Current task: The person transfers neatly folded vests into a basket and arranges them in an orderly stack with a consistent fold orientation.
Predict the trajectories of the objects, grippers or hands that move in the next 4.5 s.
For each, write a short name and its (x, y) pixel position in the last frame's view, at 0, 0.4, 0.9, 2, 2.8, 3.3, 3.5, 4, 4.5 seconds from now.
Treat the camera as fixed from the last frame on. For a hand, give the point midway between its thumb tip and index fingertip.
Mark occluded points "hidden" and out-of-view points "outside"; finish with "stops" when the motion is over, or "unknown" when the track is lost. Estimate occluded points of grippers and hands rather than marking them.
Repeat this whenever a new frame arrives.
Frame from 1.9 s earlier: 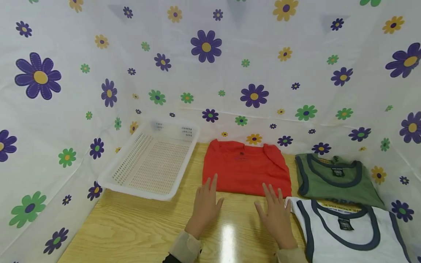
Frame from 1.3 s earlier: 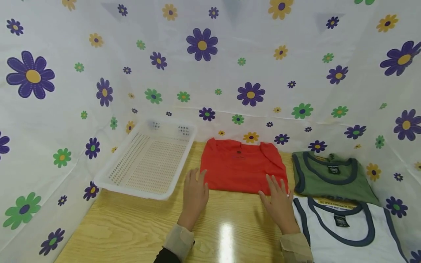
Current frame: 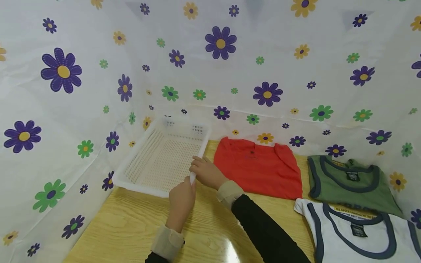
white plastic basket: (165, 157) (167, 165) (169, 171) (168, 174) (166, 172) (170, 163) (172, 159) (169, 160) (167, 163)
left hand: (186, 178) (191, 188) (194, 193) (194, 197) (173, 204) (154, 193) (146, 184) (126, 176) (123, 180)
right hand: (188, 169) (193, 178) (196, 185) (196, 188) (204, 164) (207, 167) (202, 172) (183, 185) (179, 192)

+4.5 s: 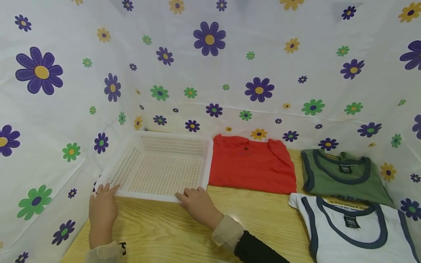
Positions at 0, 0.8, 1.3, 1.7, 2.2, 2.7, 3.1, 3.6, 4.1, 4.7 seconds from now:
folded red vest: (251, 164) (251, 164) (251, 164) (251, 164) (251, 164) (251, 164) (251, 164) (253, 166) (261, 164) (268, 156)
left hand: (114, 187) (222, 163) (236, 152) (223, 152) (218, 149) (212, 153) (212, 154) (215, 148) (222, 142) (223, 133)
right hand: (173, 195) (235, 161) (266, 152) (269, 151) (269, 154) (273, 157) (274, 159) (276, 153) (283, 150) (290, 141)

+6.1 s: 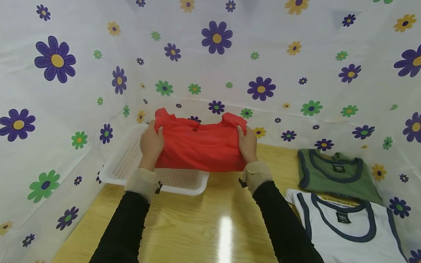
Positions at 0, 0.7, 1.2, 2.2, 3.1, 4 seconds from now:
folded red vest: (199, 145) (175, 151) (171, 152) (167, 162) (166, 167) (165, 166)
left hand: (156, 125) (133, 132) (131, 134) (130, 142) (138, 150) (145, 165)
right hand: (231, 127) (204, 132) (200, 133) (194, 148) (193, 154) (193, 158)

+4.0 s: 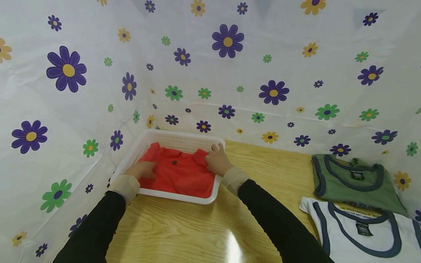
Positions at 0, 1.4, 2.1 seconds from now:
left hand: (154, 170) (216, 159) (299, 211)
right hand: (202, 163) (230, 149) (317, 168)

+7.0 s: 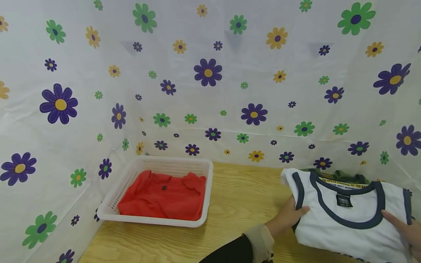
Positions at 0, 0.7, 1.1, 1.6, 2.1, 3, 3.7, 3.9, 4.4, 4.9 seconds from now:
folded white vest with navy trim: (349, 216) (320, 197) (304, 187) (273, 177) (234, 176) (185, 178) (167, 184) (165, 186) (165, 188) (166, 190)
left hand: (293, 194) (267, 178) (253, 170) (226, 164) (194, 163) (151, 163) (136, 168) (135, 169) (137, 173) (139, 177)

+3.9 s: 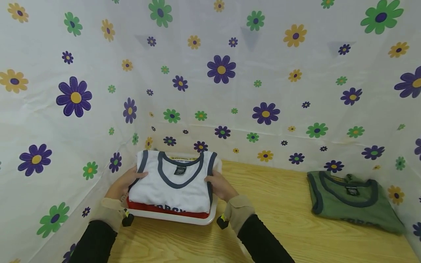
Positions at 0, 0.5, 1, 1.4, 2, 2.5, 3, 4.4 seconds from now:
left hand: (144, 164) (145, 169) (147, 173) (147, 174) (144, 177) (147, 177) (147, 172) (181, 165)
right hand: (199, 171) (197, 174) (196, 177) (194, 179) (198, 178) (199, 179) (198, 171) (222, 165)

